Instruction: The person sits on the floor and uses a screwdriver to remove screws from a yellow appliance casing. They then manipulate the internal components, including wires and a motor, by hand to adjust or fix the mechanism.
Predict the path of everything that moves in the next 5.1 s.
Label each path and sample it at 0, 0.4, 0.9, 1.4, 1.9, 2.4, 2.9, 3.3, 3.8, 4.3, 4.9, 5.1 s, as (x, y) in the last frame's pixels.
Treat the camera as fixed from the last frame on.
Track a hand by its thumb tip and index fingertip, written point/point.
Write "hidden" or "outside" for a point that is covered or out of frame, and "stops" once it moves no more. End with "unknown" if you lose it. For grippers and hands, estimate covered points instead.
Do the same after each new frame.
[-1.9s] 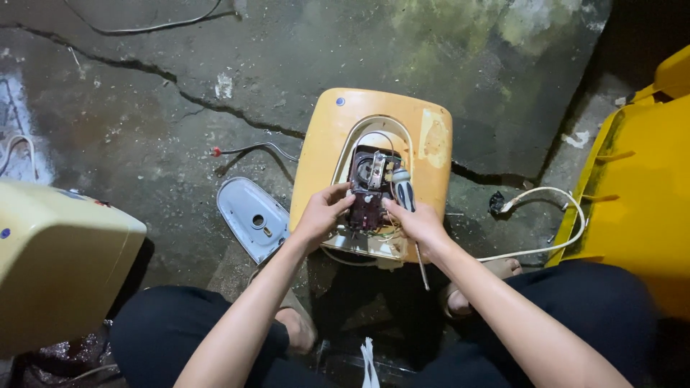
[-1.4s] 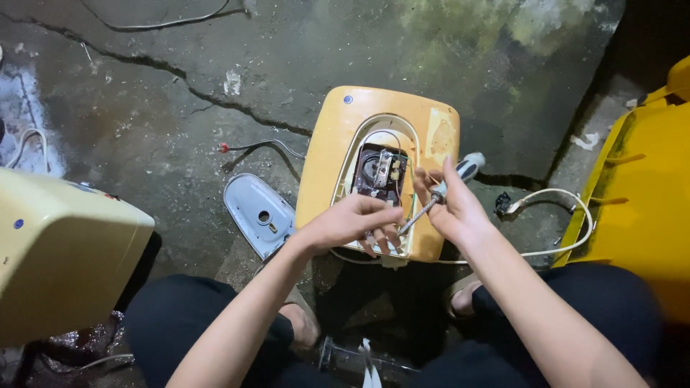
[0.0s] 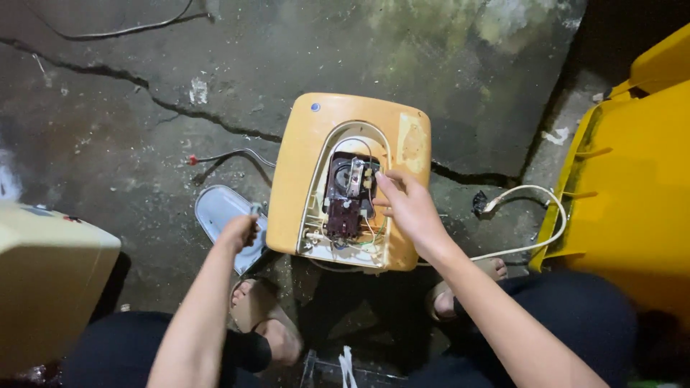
grey-handled screwdriver: (256, 219) (256, 239) stops
left hand: (254, 216)/(258, 224) (261, 201)/(264, 204) (342, 218)/(330, 200) (349, 215)/(326, 200) (360, 217)/(340, 202) (351, 224)/(336, 199) (348, 220)/(341, 201) (351, 225)/(344, 200) stops
right hand: (378, 172)/(388, 174) (378, 177)/(377, 176) (364, 221)/(363, 196) (362, 225)/(365, 191) (367, 215)/(372, 195) (370, 219)/(364, 200) (367, 218)/(367, 211) stops

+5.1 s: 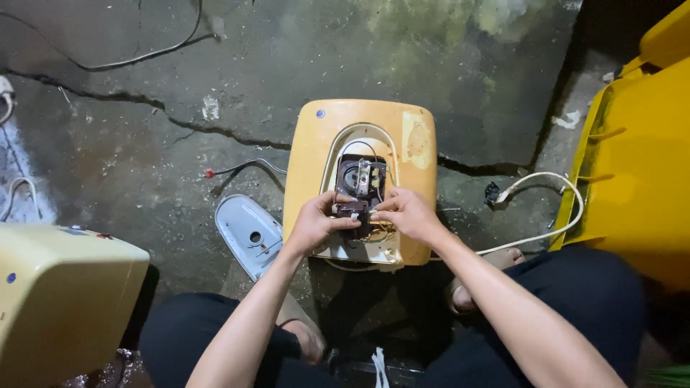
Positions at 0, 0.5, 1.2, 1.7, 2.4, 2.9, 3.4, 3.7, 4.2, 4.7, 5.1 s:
left hand: (361, 226)/(352, 200) (355, 222)/(351, 194) (329, 207)/(335, 187) (332, 228)/(336, 213) (343, 231)/(346, 215) (353, 208)/(350, 201) (347, 204)/(346, 200) (353, 202)/(351, 199) (351, 201)/(352, 199) (348, 199)/(348, 198) (352, 203)/(348, 197)
right hand: (375, 220)/(374, 211) (373, 233)/(373, 204) (368, 230)/(370, 204) (370, 230)/(373, 204) (371, 227)/(372, 202) (369, 228)/(372, 203) (367, 227)/(371, 204) (368, 228)/(370, 205) (369, 227)/(370, 203) (349, 244)/(351, 193) (357, 239)/(357, 195)

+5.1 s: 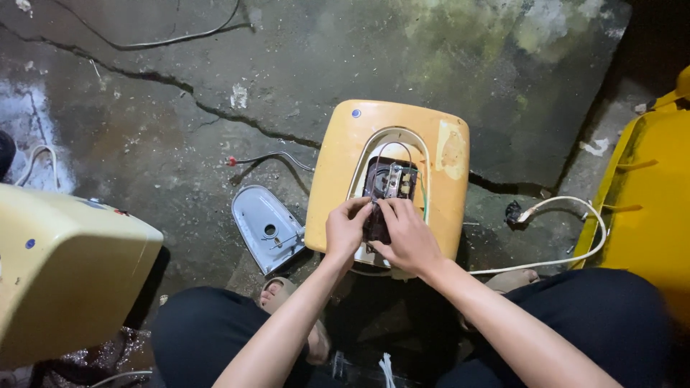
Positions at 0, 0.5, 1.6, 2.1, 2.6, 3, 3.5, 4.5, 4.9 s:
left hand: (373, 208)/(369, 201) (369, 205)/(370, 200) (372, 203)/(375, 202) (373, 205)/(374, 201) (368, 203)/(370, 201) (372, 204)/(374, 203) (375, 204)/(365, 213) stops
right hand: (375, 244)/(380, 200) (375, 244)/(379, 200) (385, 240)/(380, 200) (389, 237)/(377, 200) (388, 238)/(378, 200) (379, 234)/(379, 200) (375, 243)/(380, 201) stops

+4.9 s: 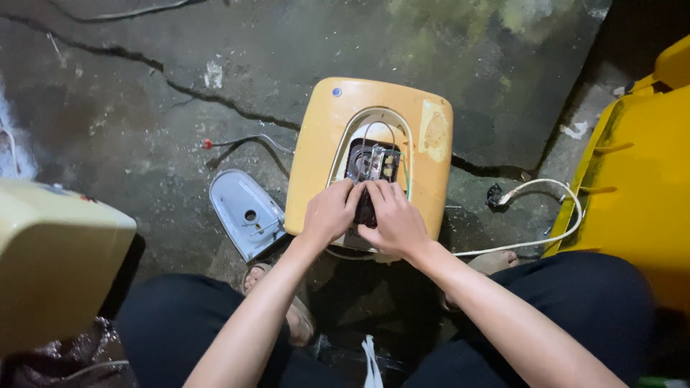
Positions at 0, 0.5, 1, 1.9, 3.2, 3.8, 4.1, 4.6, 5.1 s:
left hand: (361, 186)/(351, 202) (363, 184)/(353, 199) (361, 181)/(355, 197) (363, 184)/(355, 198) (339, 170)/(335, 191) (358, 211)/(344, 197) (369, 200)/(354, 193) (363, 200)/(362, 197) (363, 199)/(358, 184)
right hand: (362, 227)/(367, 184) (362, 227)/(369, 182) (363, 225)/(366, 180) (361, 226)/(366, 184) (354, 224)/(368, 179) (361, 227)/(357, 180) (367, 230)/(363, 168) (396, 203)/(391, 182) (386, 205)/(387, 194)

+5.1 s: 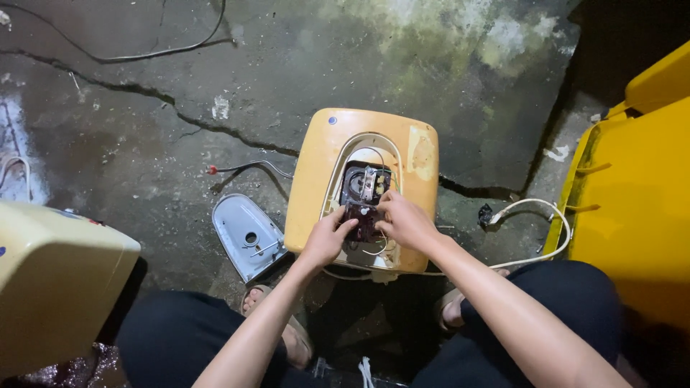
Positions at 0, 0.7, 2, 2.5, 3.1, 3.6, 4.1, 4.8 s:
left hand: (357, 222)/(353, 208) (374, 234)/(354, 198) (370, 233)/(353, 201) (372, 227)/(355, 199) (374, 229)/(357, 200) (356, 244)/(347, 200) (356, 257)/(366, 202) (373, 244)/(365, 204)

